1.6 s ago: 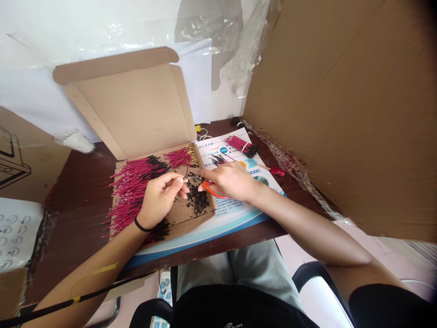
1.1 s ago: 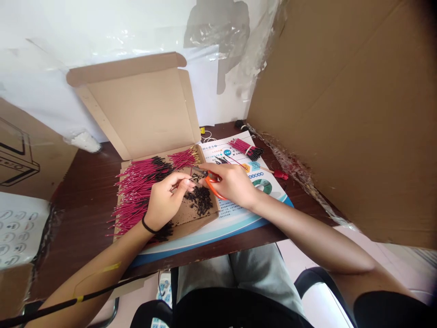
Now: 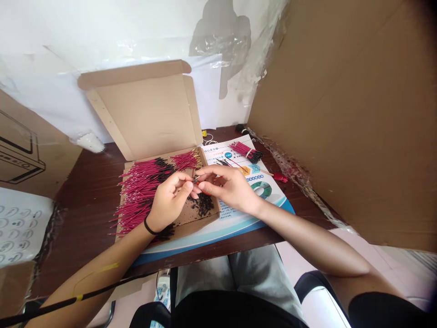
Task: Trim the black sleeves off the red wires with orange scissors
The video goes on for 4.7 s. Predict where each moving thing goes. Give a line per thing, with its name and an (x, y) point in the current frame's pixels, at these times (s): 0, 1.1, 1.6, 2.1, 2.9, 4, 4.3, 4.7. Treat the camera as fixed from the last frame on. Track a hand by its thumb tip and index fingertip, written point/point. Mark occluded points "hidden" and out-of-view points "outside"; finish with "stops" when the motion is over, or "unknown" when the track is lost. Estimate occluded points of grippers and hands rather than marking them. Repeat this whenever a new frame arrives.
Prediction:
red wire with black sleeve: (194, 181) (200, 188) (196, 185) (199, 189) hidden hidden hidden hidden
left hand: (194, 182)/(191, 184) (198, 189)/(196, 189) (198, 188)/(197, 201) (200, 193)/(196, 203) (158, 165)/(152, 178) (158, 162)/(158, 165) (153, 173)/(153, 175) (155, 177)/(154, 180)
right hand: (200, 184)/(195, 177) (204, 194)/(200, 192) (201, 191)/(194, 189) (205, 185)/(201, 188) (204, 197)/(204, 202) (203, 181)/(195, 171) (208, 180)/(199, 167) (208, 180)/(202, 172)

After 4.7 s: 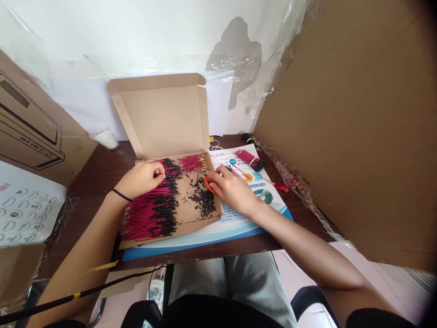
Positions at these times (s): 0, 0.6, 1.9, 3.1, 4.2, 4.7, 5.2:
orange-handled scissors: (207, 181) (207, 181) (210, 189) stops
left hand: (164, 175)/(162, 178) (167, 174)/(164, 178) (198, 182)/(197, 184) (198, 183)/(197, 183) (199, 183)/(199, 186) (201, 185)/(202, 186) (198, 184)/(196, 183)
right hand: (213, 183)/(207, 175) (213, 183)/(207, 176) (207, 190)/(202, 176) (207, 188)/(205, 179) (209, 188)/(207, 182) (210, 188)/(213, 187) (206, 190)/(205, 180)

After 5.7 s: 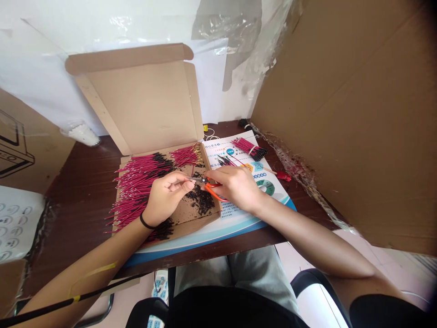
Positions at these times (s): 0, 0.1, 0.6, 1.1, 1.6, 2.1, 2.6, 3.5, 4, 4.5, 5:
left hand: (197, 182)/(192, 184) (196, 181)/(193, 183) (193, 179)/(194, 180) (192, 178)/(193, 180) (192, 181)/(195, 182) (192, 179)/(192, 179) (192, 181)/(193, 181) (194, 182)/(194, 183) (193, 180)/(193, 181) (190, 178)/(193, 176) (189, 175)/(190, 173)

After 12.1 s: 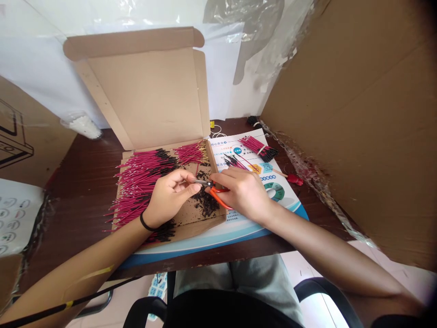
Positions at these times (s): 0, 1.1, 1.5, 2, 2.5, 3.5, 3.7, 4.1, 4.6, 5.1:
left hand: (202, 185)/(194, 182) (197, 179)/(199, 180) (197, 181)/(200, 181) (198, 181)/(200, 182) (198, 183)/(202, 184) (199, 184)/(203, 186) (198, 183)/(202, 186) (200, 182)/(203, 184) (199, 182)/(203, 183) (197, 178)/(198, 177)

